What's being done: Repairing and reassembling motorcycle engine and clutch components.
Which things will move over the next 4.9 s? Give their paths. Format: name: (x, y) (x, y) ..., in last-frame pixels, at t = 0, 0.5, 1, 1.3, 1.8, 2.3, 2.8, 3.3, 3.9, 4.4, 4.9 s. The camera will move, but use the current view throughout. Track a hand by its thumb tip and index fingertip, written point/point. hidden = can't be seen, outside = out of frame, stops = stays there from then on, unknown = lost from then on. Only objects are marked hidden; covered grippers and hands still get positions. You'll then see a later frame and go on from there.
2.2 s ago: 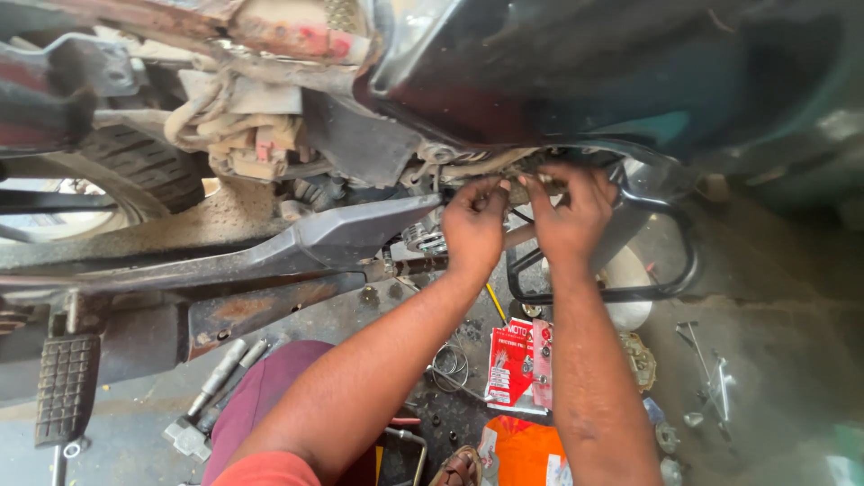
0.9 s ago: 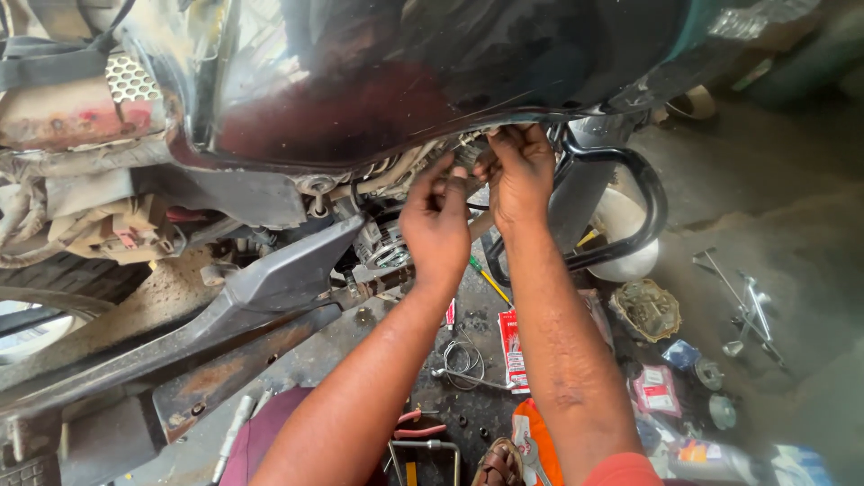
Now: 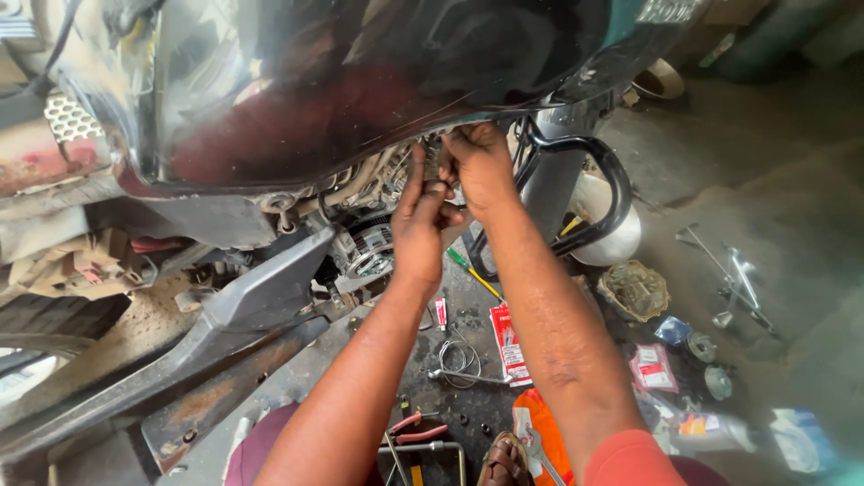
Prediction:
left hand: (440, 189)/(418, 149) (443, 193)/(419, 150) (441, 199)/(415, 145) (456, 208)/(415, 149) (454, 217)/(420, 154) (441, 213)/(419, 151) (434, 208)/(414, 149) (436, 213)/(420, 154) (436, 209)/(416, 156) stops
right hand: (444, 132)/(441, 141) (444, 136)/(443, 123) (444, 133)/(443, 124) (442, 139)/(439, 134) (456, 154)/(443, 146) (458, 165)/(447, 147) (445, 134)/(435, 135) (441, 132)/(435, 138) (446, 131)/(441, 136) stops

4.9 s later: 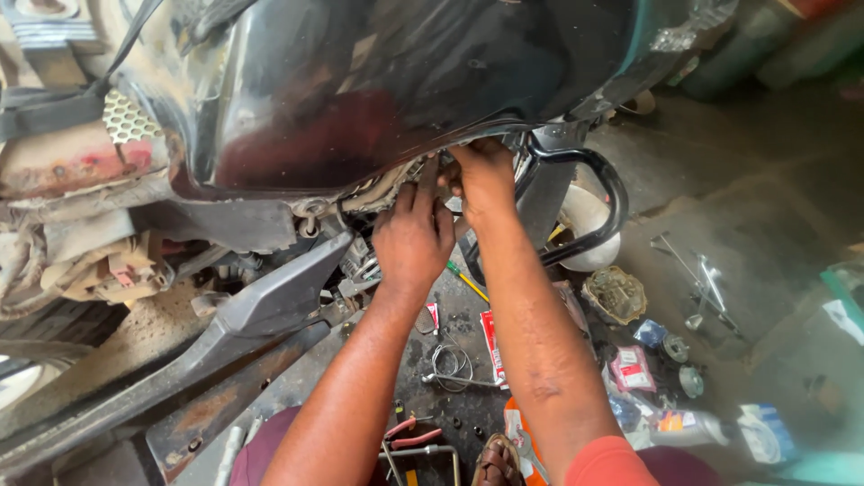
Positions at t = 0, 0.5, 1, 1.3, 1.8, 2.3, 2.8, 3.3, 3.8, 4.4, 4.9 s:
right hand: (452, 139)/(450, 143) (467, 164)/(455, 148) (445, 145)/(440, 147) (447, 145)/(446, 144) (446, 143)/(446, 146) (442, 145)/(444, 144) (439, 143)/(441, 141) (442, 144)/(441, 142) (450, 143)/(449, 147) (454, 132)/(452, 134) (452, 136)/(452, 133)

